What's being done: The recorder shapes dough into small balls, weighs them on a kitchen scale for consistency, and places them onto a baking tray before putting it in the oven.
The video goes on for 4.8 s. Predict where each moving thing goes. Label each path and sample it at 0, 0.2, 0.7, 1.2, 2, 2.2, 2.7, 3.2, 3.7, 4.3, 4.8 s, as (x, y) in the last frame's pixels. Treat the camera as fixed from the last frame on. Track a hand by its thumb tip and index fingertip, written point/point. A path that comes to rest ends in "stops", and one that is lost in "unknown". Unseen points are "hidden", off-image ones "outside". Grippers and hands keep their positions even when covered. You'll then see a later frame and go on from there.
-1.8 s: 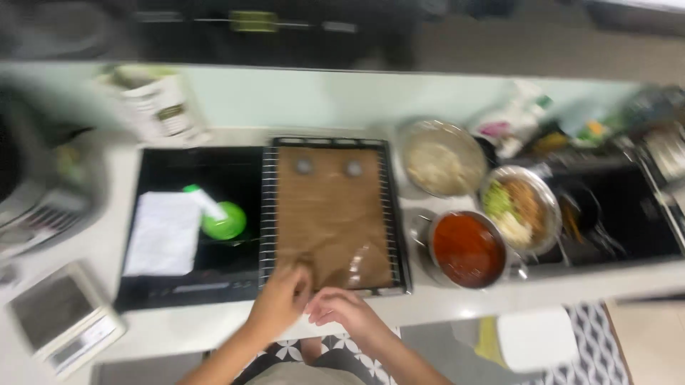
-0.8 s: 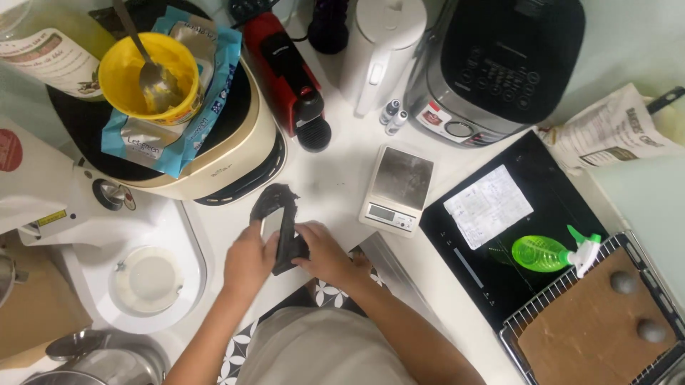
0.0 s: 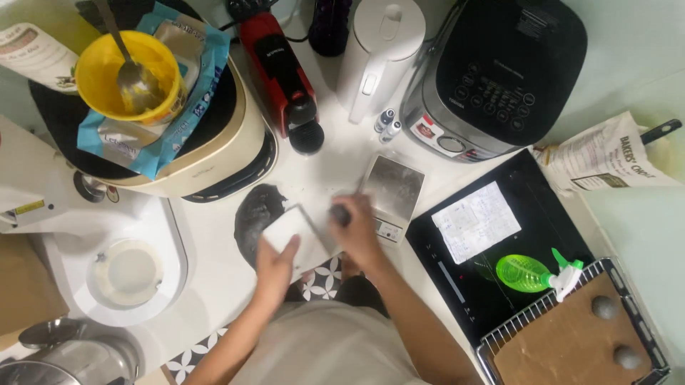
white plastic dough scraper: (296, 240) (227, 277) (269, 253) (280, 244) (298, 228) (298, 213) (292, 239) (279, 219) (263, 236) (272, 232) (272, 232)
large lump of dark dough: (257, 222) (257, 222) (273, 210) (255, 230) (247, 259) (247, 259) (247, 259) (247, 259) (283, 242) (333, 308) (333, 308)
dark dough ball: (340, 215) (379, 195) (390, 198) (390, 198) (390, 198) (390, 198) (390, 198) (390, 198) (390, 198) (390, 198) (396, 217)
left hand: (292, 242)/(280, 232) (234, 276)/(213, 275) (274, 258)/(263, 246) (286, 232)/(288, 219) (307, 238)/(289, 227) (304, 216)/(285, 211) (301, 239)/(287, 225) (288, 219)/(272, 211) (272, 235)/(259, 234) (354, 215)/(349, 197) (428, 236)/(430, 218)
right hand: (333, 220)/(337, 204) (370, 209)/(375, 179) (294, 221)/(304, 204) (259, 254)/(247, 236) (313, 237)/(310, 223) (322, 226)/(319, 215) (339, 212)/(339, 193) (317, 225)/(318, 215) (306, 243)/(306, 227) (383, 229)/(380, 219) (421, 235)/(408, 217)

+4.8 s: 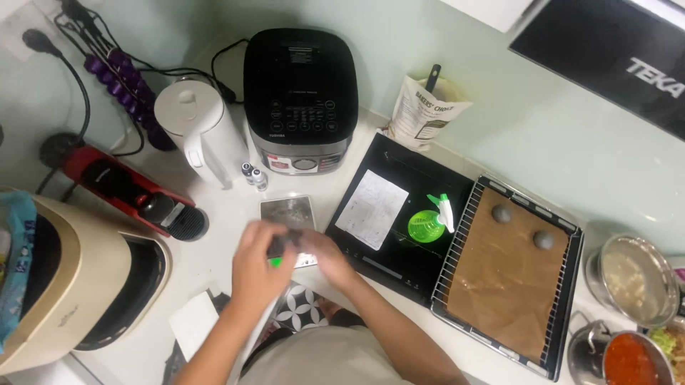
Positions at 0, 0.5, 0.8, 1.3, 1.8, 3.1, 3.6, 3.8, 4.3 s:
dark dough ball: (283, 245) (279, 311) (306, 351) (396, 369) (461, 359) (397, 335) (438, 377) (373, 307) (388, 302)
left hand: (291, 247)/(285, 232) (305, 329)/(293, 299) (322, 372)/(319, 344) outside/(430, 366) (492, 374)/(499, 356) (449, 371)/(451, 360) outside/(474, 377) (423, 323)/(420, 318) (412, 298)/(410, 294)
right hand: (305, 247)/(289, 239) (327, 262)/(239, 263) (371, 303)/(274, 282) (458, 310)/(364, 297) (556, 326)/(451, 298) (484, 305)/(378, 295) (501, 310)/(402, 293) (499, 296)/(439, 301) (506, 313)/(427, 322)

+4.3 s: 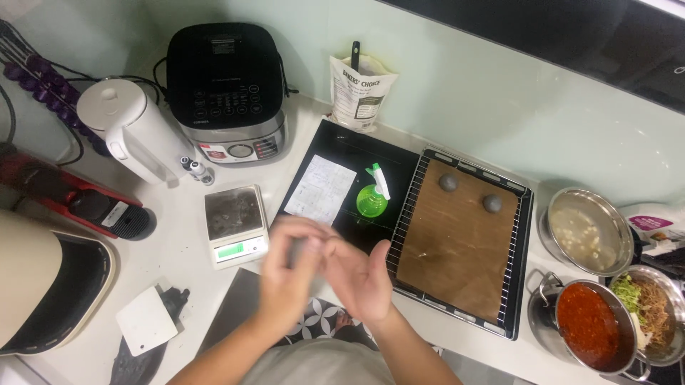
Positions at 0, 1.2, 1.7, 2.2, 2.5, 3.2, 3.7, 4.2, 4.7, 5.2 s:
dark dough ball: (296, 250) (390, 321) (400, 289) (403, 306) (396, 301) (370, 292) (380, 310) (393, 309) (368, 279) (350, 294)
left hand: (296, 232)/(295, 229) (400, 319)/(400, 308) (419, 307)/(420, 287) (420, 317)/(427, 307) (408, 322)/(414, 305) (394, 315)/(396, 297) (393, 336)/(399, 323) (407, 318)/(411, 302) (399, 305)/(399, 288) (369, 302)/(364, 287)
right hand: (394, 239)/(319, 257) (439, 244)/(345, 228) (459, 253)/(369, 232) (464, 251)/(373, 231) (451, 246)/(361, 230) (424, 246)/(328, 241) (427, 243)/(335, 237) (439, 246)/(341, 235) (423, 236)/(331, 228) (385, 214)/(291, 217)

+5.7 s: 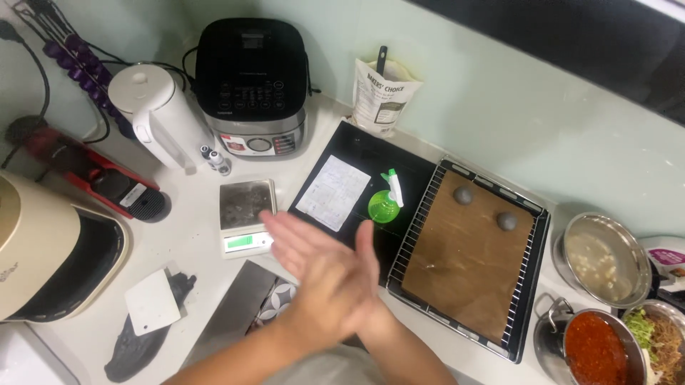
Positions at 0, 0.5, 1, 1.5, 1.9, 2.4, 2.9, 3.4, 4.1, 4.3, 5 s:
dark dough ball: (340, 282) (324, 268) (346, 290) (358, 290) (359, 293) (385, 295) (356, 278) (347, 283) (381, 300) (408, 282) (430, 271)
left hand: (359, 299)/(356, 282) (358, 298)/(356, 282) (374, 305)/(374, 283) (380, 303)/(379, 284) (391, 305)/(396, 286) (419, 320)/(421, 302) (397, 307)/(398, 286) (380, 310)/(370, 257) (408, 316)/(416, 287) (426, 294)/(432, 282) (434, 289)/(445, 251)
right hand: (379, 215)/(283, 214) (385, 217)/(296, 211) (403, 220)/(312, 210) (405, 223)/(314, 215) (428, 228)/(336, 213) (449, 237)/(354, 217) (427, 235)/(333, 223) (399, 225)/(315, 222) (435, 264)/(382, 258) (450, 282)/(424, 277) (442, 294)/(463, 277)

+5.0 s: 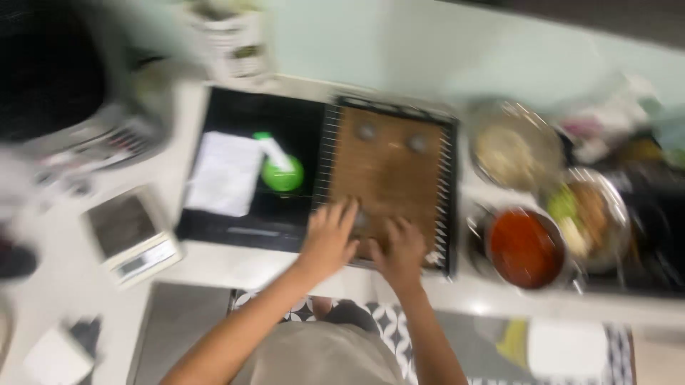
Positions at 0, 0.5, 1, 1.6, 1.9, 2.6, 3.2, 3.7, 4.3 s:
white plastic dough scraper: (58, 358) (36, 377) outside (41, 331) (16, 380) (38, 358) (36, 379) (61, 346) (73, 362)
large lump of dark dough: (82, 339) (82, 339) (66, 381) outside stops
dark dough ball: hidden hidden hidden (97, 304) (116, 233) (126, 234) stops
left hand: (353, 245)/(353, 202) (52, 367)/outside outside (41, 332)/(29, 340) (11, 382)/outside (27, 359)/(16, 373) (27, 380)/outside (62, 345)/(45, 355) (63, 361)/(47, 367)
right hand: (370, 243)/(385, 219) (171, 280)/(155, 266) (65, 360)/(32, 340) (54, 327)/(42, 310) (80, 253)/(41, 232) (79, 344)/(57, 336) (67, 352)/(46, 348) (62, 328)/(43, 322) (55, 332)/(35, 331)

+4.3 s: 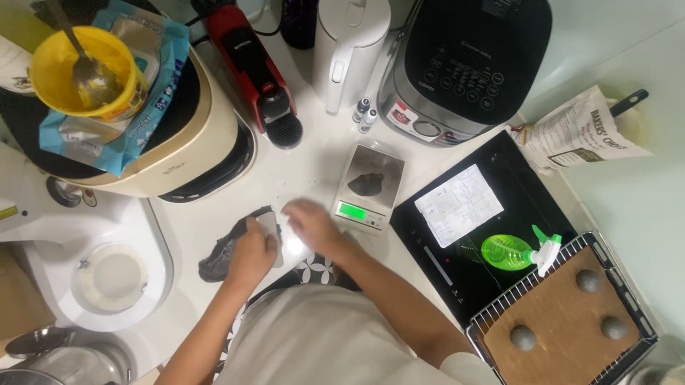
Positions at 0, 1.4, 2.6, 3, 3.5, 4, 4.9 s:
white plastic dough scraper: (268, 237) (251, 238) stops
dark dough ball: (366, 184) (366, 184) (338, 284) (351, 291) (427, 369) (446, 350) (451, 329)
left hand: (271, 236)/(255, 226) (350, 201)/(348, 181) (356, 326)/(364, 311) (377, 351)/(393, 339) outside outside outside
right hand: (293, 218)/(288, 209) (384, 205)/(384, 192) (440, 267)/(335, 201) (465, 322)/(366, 246) (559, 346)/(462, 279) (584, 365)/(473, 293) (602, 374)/(493, 298)

